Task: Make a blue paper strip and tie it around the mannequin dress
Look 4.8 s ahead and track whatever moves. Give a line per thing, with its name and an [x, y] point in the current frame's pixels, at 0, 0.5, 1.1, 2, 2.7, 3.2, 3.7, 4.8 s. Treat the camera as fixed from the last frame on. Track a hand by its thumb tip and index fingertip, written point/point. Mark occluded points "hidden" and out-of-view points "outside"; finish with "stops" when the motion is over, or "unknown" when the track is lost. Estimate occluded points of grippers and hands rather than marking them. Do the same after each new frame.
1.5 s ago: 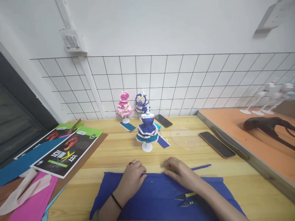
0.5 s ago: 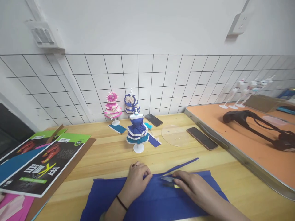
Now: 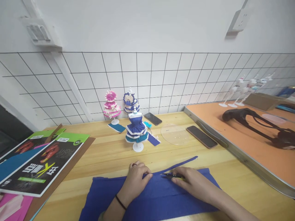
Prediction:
yellow and black thread snips: [173, 176] [168, 175] [165, 175] [163, 175] [162, 175] [158, 175] [158, 175] [155, 175]
narrow blue paper strip: [177, 165] [180, 163] [178, 162] [176, 161] [175, 161] [173, 161] [173, 161] [171, 160]
left hand: [152, 175]/[151, 178] [149, 177]/[152, 177] [146, 176]/[150, 169] [141, 177]/[146, 168] [140, 178]/[145, 168] [139, 177]/[145, 168] [136, 177]/[141, 167] [135, 178]/[140, 167]
right hand: [175, 179]/[174, 179] [165, 178]/[167, 176] [161, 177]/[162, 176] [159, 177]/[161, 175] [159, 177]/[161, 176] [155, 178]/[157, 176] [156, 176]/[158, 176] [152, 178]/[154, 176]

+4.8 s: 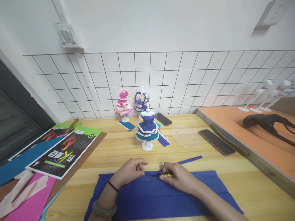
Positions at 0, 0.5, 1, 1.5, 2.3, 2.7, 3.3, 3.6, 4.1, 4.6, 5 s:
blue crepe paper sheet: [160, 196] [160, 196] [160, 196] [161, 196] [161, 195] [160, 196] [161, 195] [160, 195] [177, 195] [182, 195] [182, 194]
yellow and black thread snips: [165, 174] [163, 174] [161, 176] [160, 175] [158, 175] [155, 176] [157, 176] [174, 182] [207, 197] [199, 170] [185, 166]
narrow blue paper strip: [182, 162] [181, 163] [181, 162] [182, 163] [180, 163] [180, 163] [180, 164] [178, 164] [191, 167] [193, 168] [196, 162]
left hand: [144, 174]/[149, 165] [144, 174]/[149, 165] [144, 175]/[149, 165] [142, 174]/[146, 165] [138, 174]/[142, 164] [138, 174]/[143, 164] [138, 174]/[142, 165] [138, 174]/[142, 165] [150, 179]/[153, 170] [156, 181]/[156, 179] [153, 177]/[154, 180]
right hand: [162, 177]/[164, 175] [160, 176]/[162, 175] [158, 177]/[160, 175] [158, 177]/[161, 176] [155, 176]/[158, 176] [153, 177]/[155, 176] [155, 178]/[157, 176] [173, 184]/[175, 184] [205, 198]/[207, 200] [196, 174]/[191, 165] [186, 169]/[185, 172]

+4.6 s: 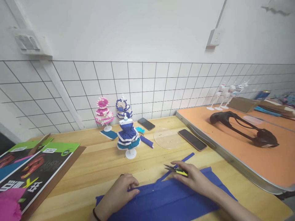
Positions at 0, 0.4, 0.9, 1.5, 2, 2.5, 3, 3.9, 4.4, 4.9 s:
yellow and black thread snips: [177, 171] [166, 169] [165, 184] [165, 181] [158, 182] [154, 183] [153, 184] [153, 183] [150, 184] [149, 185]
narrow blue paper strip: [172, 169] [175, 163] [171, 168] [174, 169] [175, 167] [174, 167] [174, 167] [174, 167] [170, 166] [169, 167]
left hand: [138, 192]/[139, 190] [136, 188]/[137, 192] [143, 184]/[144, 188] [143, 183]/[144, 188] [143, 183]/[144, 188] [143, 183]/[144, 187] [142, 183]/[144, 188] [134, 187]/[137, 191] stops
right hand: [175, 175]/[171, 167] [167, 172]/[167, 175] [167, 186]/[168, 187] [166, 182]/[169, 185] [157, 182]/[160, 183] [153, 184]/[155, 183] [153, 184]/[155, 183] [153, 183]/[155, 183] [149, 184]/[152, 183] [149, 185]/[152, 183]

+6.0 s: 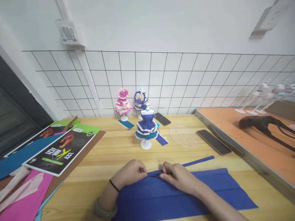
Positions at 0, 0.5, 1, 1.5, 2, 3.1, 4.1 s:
yellow and black thread snips: [161, 175] [160, 175] [158, 176] [158, 176] [156, 177] [151, 177] [147, 177]
narrow blue paper strip: [187, 165] [186, 164] [185, 165] [184, 165] [184, 165] [182, 166] [181, 166]
left hand: [146, 174]/[148, 177] [146, 175]/[147, 178] [146, 175]/[147, 178] [143, 175]/[145, 177] [141, 175]/[143, 177] [141, 175]/[143, 178] [138, 175]/[140, 178]
right hand: [162, 175]/[164, 175] [160, 175]/[163, 176] [157, 176]/[160, 175] [157, 176]/[160, 177] [156, 177]/[159, 177] [150, 177]/[153, 177] [146, 177]/[149, 175]

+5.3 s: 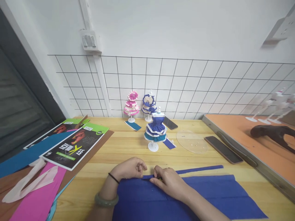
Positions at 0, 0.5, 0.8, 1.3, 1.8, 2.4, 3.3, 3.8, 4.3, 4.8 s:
yellow and black thread snips: [153, 179] [151, 180] [149, 179] [149, 180] [148, 180] [149, 179] [144, 179] [142, 180] [141, 180] [138, 179]
narrow blue paper strip: [189, 171] [189, 170] [188, 170] [188, 170] [188, 171] [189, 170] [185, 171] stops
left hand: [143, 178]/[147, 172] [142, 179]/[147, 171] [142, 179]/[147, 171] [142, 179]/[147, 171] [143, 180]/[148, 171] [136, 179]/[140, 170] stops
right hand: [152, 179]/[154, 178] [151, 180]/[153, 179] [149, 179]/[152, 179] [149, 180]/[152, 180] [148, 179]/[151, 180] [149, 179]/[152, 180] [144, 178]/[148, 180] [142, 179]/[145, 180] [141, 180]/[144, 181] [138, 180]/[142, 181]

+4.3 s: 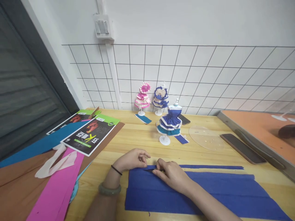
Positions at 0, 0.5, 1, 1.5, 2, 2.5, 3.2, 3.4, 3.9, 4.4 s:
yellow and black thread snips: [154, 170] [152, 170] [151, 170] [149, 169] [147, 169] [146, 168] [146, 168] [145, 168] [143, 167] [141, 167]
left hand: [149, 168]/[151, 160] [149, 168]/[151, 160] [146, 166]/[148, 158] [145, 166]/[148, 158] [145, 166]/[148, 158] [145, 166]/[148, 157] [141, 165]/[144, 156] stops
right hand: [154, 170]/[158, 171] [152, 170]/[155, 171] [152, 169]/[155, 170] [149, 168]/[153, 170] [148, 168]/[152, 170] [147, 168]/[150, 170] [147, 168]/[150, 170] [145, 167]/[149, 169] [143, 167]/[147, 169] [141, 166]/[145, 168]

